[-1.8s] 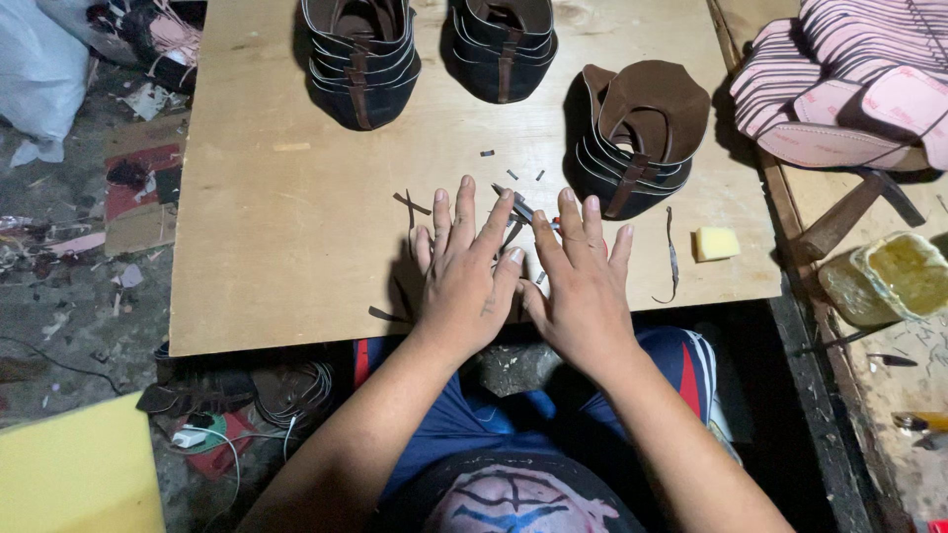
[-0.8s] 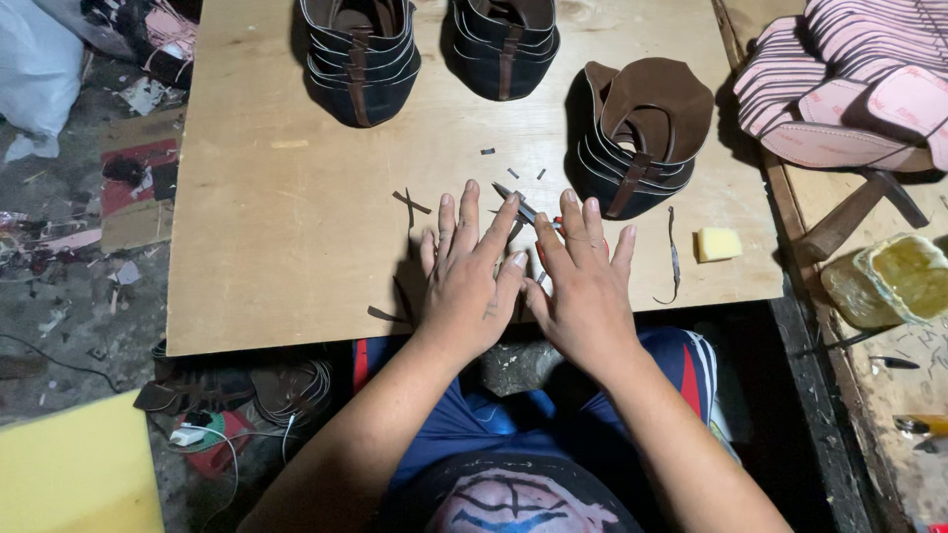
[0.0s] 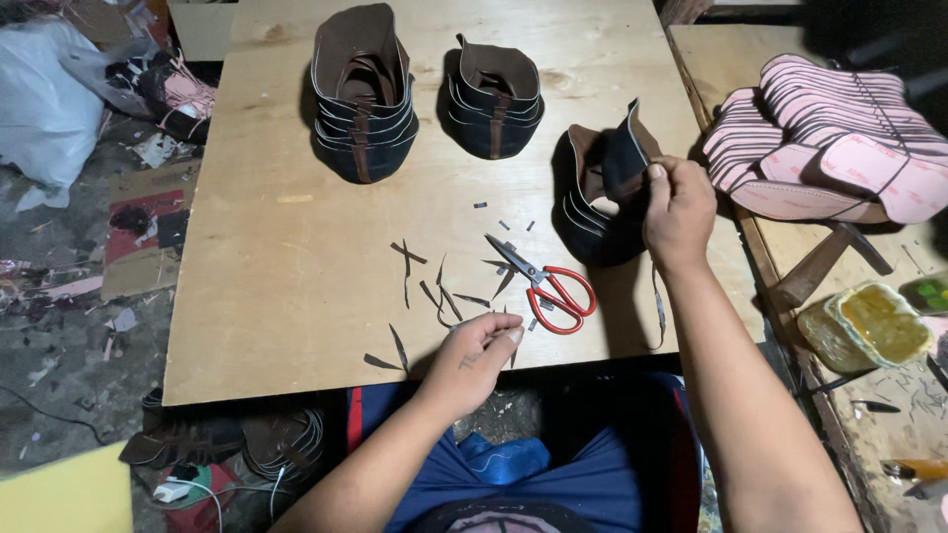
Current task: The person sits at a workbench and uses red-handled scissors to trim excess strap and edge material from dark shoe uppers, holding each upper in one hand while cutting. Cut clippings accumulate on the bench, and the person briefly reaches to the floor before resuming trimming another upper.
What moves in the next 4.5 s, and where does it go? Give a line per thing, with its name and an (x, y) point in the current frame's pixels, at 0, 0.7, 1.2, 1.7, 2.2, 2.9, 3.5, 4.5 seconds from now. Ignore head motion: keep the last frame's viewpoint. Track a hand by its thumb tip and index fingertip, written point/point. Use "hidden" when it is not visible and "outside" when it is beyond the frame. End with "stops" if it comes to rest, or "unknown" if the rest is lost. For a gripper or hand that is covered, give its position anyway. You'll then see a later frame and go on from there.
red-handled scissors: (539, 280) (538, 279) (530, 290) (524, 350) (529, 359) (540, 357) (593, 295) (527, 364)
black shoe upper with brown strap and lining: (628, 155) (486, 284) (465, 285) (465, 293) (466, 297) (470, 278) (476, 276) (467, 296)
left hand: (518, 337)/(521, 324) (500, 306)/(513, 276) (482, 303)/(480, 262) (480, 299)/(479, 258) (483, 300)/(481, 260) (493, 314)/(495, 267) (515, 333)/(524, 322) (488, 316)/(483, 282)
right hand: (650, 156)/(649, 155) (551, 304)/(565, 286) (542, 329)/(537, 314) (526, 391)/(515, 376) (530, 393)/(519, 385) (537, 397)/(533, 386) (537, 335)/(567, 306) (529, 404)/(520, 386)

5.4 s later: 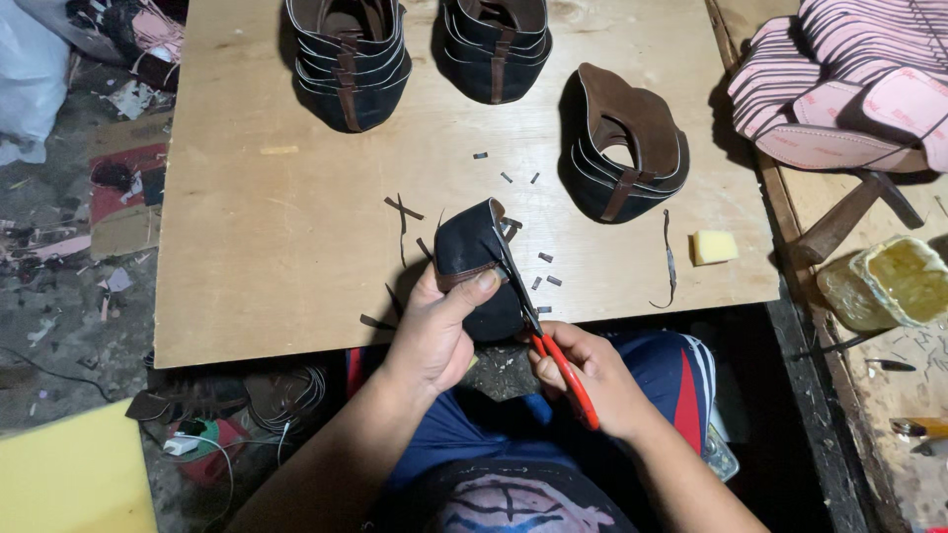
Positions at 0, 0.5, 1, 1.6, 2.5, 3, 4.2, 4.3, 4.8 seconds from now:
red-handled scissors: (536, 329) (538, 327) (542, 328) (543, 330) (550, 332) (551, 343) (697, 114) (721, 115) (577, 204)
black shoe upper with brown strap and lining: (477, 266) (481, 267) (483, 269) (481, 280) (497, 295) (476, 276) (397, 173) stops
black shoe upper with brown strap and lining: (630, 127) (630, 127) (630, 127) (630, 127) (630, 127) (630, 127) (628, 123) (629, 115) (544, 145)
black shoe upper with brown strap and lining: (625, 163) (625, 163) (625, 163) (625, 163) (625, 163) (625, 163) (619, 156) (622, 152) (535, 198)
left hand: (490, 278)/(489, 247) (494, 281)/(486, 246) (496, 285)/(486, 248) (476, 270)/(480, 233) (492, 294)/(492, 250) (501, 306)/(479, 244) (392, 257)/(378, 239) (416, 257)/(410, 238) (534, 286)/(526, 235)
right hand: (536, 364)/(522, 339) (537, 360)/(522, 338) (539, 364)/(530, 340) (540, 375)/(530, 342) (544, 372)/(542, 354) (544, 386)/(536, 355) (663, 131)/(693, 112) (670, 138)/(704, 123) (586, 241)/(597, 210)

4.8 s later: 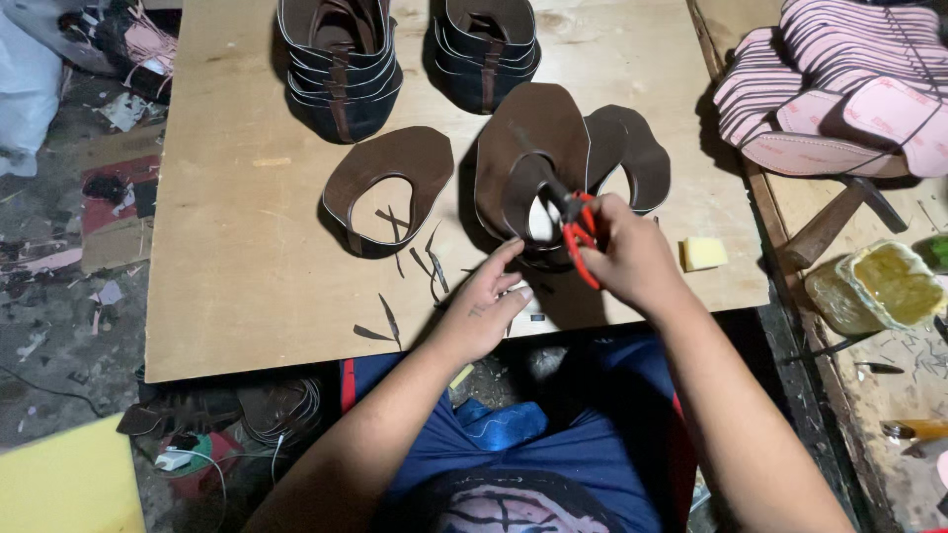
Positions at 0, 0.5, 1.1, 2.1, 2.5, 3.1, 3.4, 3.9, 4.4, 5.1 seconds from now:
red-handled scissors: (569, 212) (542, 224) (544, 306) (540, 364) (545, 373) (604, 300) (577, 338) (568, 375) (547, 361) (592, 332)
black shoe upper with brown strap and lining: (533, 155) (532, 176) (428, 252) (455, 277) (462, 277) (468, 276) (474, 269) (472, 281) (471, 279) (491, 299)
black shoe upper with brown strap and lining: (526, 207) (522, 224) (576, 195) stops
left hand: (527, 294)/(519, 243) (532, 315)/(522, 264) (464, 310)/(458, 275) (471, 301)/(466, 260) (478, 307)/(472, 264) (492, 327)/(509, 292) (520, 342)/(525, 317) (507, 323)/(510, 293) (522, 336)/(521, 321) (520, 351)/(529, 325)
right hand: (578, 248)/(588, 218) (558, 252)/(565, 221) (535, 350)/(530, 317) (544, 405)/(529, 387) (551, 407)/(525, 392) (554, 353)/(569, 315) (548, 351)/(571, 315) (534, 376)/(554, 341) (532, 364)/(552, 330) (547, 370)/(567, 326)

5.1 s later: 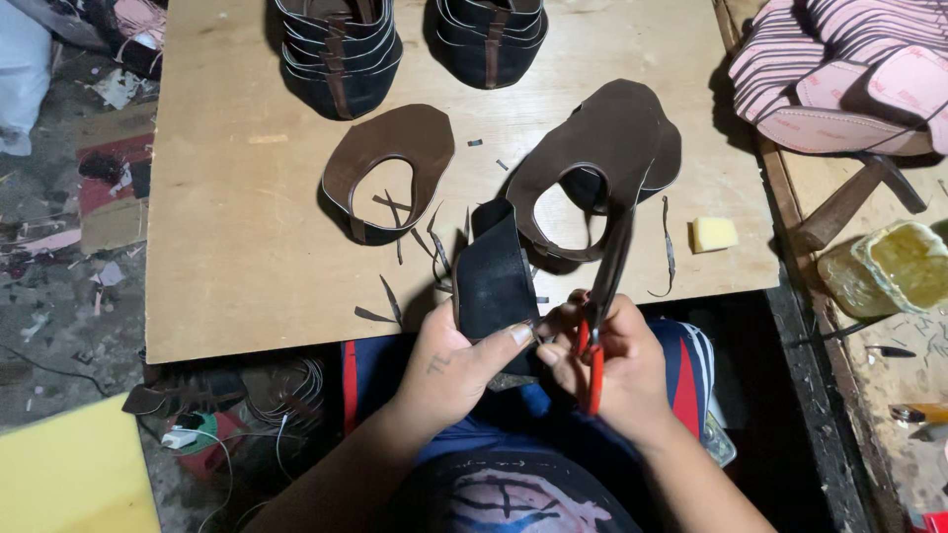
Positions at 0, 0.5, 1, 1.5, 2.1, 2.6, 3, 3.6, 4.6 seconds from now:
red-handled scissors: (597, 315) (591, 283) (580, 316) (557, 372) (559, 373) (554, 366) stops
black shoe upper with brown strap and lining: (495, 281) (504, 297) (482, 272) (434, 251) (440, 245) (473, 277) (482, 275) (490, 286) (495, 297)
left hand: (523, 334)/(533, 308) (527, 342)/(543, 314) (508, 322)/(514, 280) (466, 285)/(459, 239) (475, 288)/(469, 240) (489, 305)/(492, 269) (493, 304)/(492, 259) (473, 293)/(480, 245) (495, 319)/(500, 266)
right hand: (551, 353)/(572, 308) (550, 339)/(551, 312) (555, 362)/(562, 329) (563, 423)/(562, 406) (566, 420)/(560, 396) (561, 408)/(551, 394) (561, 413)/(554, 391) (562, 407)/(555, 377) (552, 400)/(555, 378)

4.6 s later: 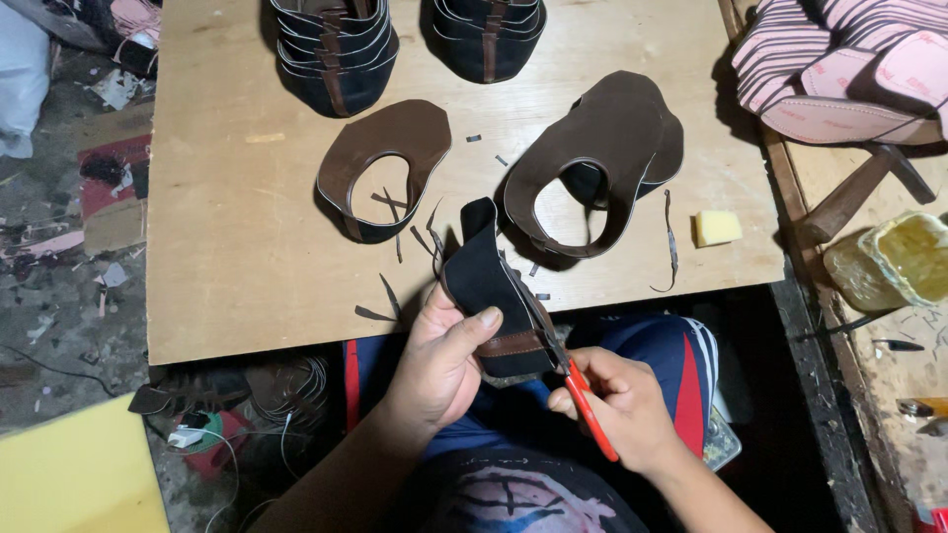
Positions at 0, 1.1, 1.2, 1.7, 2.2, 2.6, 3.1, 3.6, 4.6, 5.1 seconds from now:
red-handled scissors: (563, 361) (586, 340) (582, 338) (651, 215) (601, 288) (558, 361) (560, 371) (561, 375) (550, 380) (555, 371)
black shoe upper with brown strap and lining: (493, 296) (426, 169) (397, 141) (385, 155) stops
black shoe upper with brown strap and lining: (582, 166) (582, 166) (582, 166) (582, 166) (494, 253) (468, 275) (477, 284) (482, 287) (470, 273) (480, 286)
left hand: (495, 317)/(499, 264) (419, 244)/(402, 178) (375, 202)/(346, 172) (449, 271)/(441, 247) (527, 337)/(532, 302) (495, 313)/(485, 243) (496, 317)/(488, 250) (503, 337)/(504, 275) (481, 306)/(473, 255) (493, 318)/(488, 260)
right hand: (554, 397)/(558, 375) (578, 383)/(573, 361) (574, 382)/(570, 361) (612, 237)/(650, 230) (573, 329)/(581, 315) (559, 412)/(559, 392) (576, 416)/(550, 402) (575, 415)/(550, 403) (577, 411)/(536, 419) (567, 403)/(545, 406)

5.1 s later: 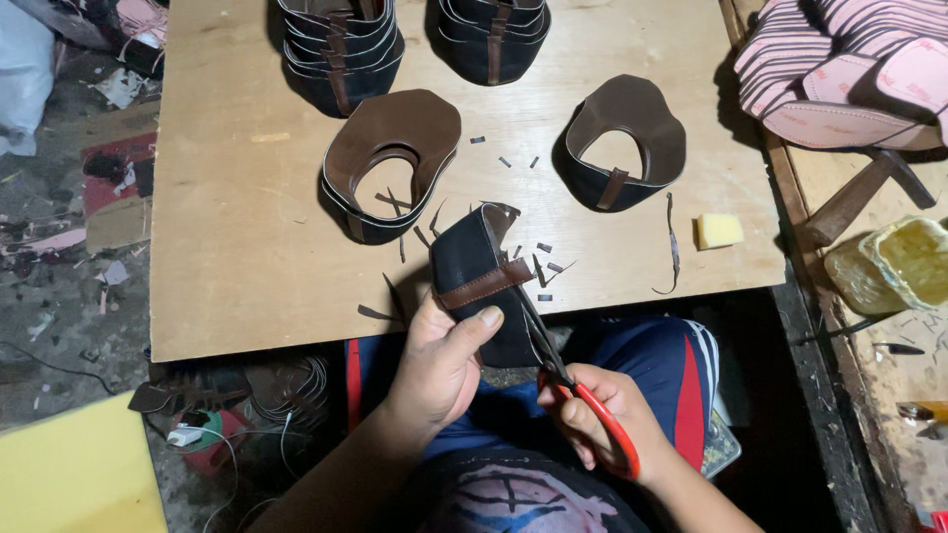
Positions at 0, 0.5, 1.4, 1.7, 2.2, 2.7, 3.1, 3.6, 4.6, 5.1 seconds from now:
red-handled scissors: (557, 372) (647, 316) (559, 369) (555, 363) (554, 365) (555, 371) (557, 373) (567, 364) (618, 341) (613, 301)
black shoe upper with brown strap and lining: (484, 286) (500, 279) (454, 271) (487, 301) (490, 316) (498, 322) (501, 322) (477, 279) (501, 222) (364, 156)
left hand: (497, 318)/(492, 260) (507, 334)/(522, 303) (476, 297)/(463, 253) (506, 321)/(491, 266) (508, 320)/(493, 263) (517, 328)/(501, 270) (525, 337)/(509, 276) (501, 302)/(496, 252) (484, 282)/(482, 218) (362, 225)/(284, 184)
right hand: (569, 403)/(546, 406) (586, 366)/(598, 322) (550, 417)/(555, 384) (545, 403)/(550, 382) (546, 399)/(543, 386) (545, 401)/(538, 387) (544, 404)/(545, 388) (546, 408)/(556, 366) (599, 372)/(588, 356) (586, 333)/(606, 313)

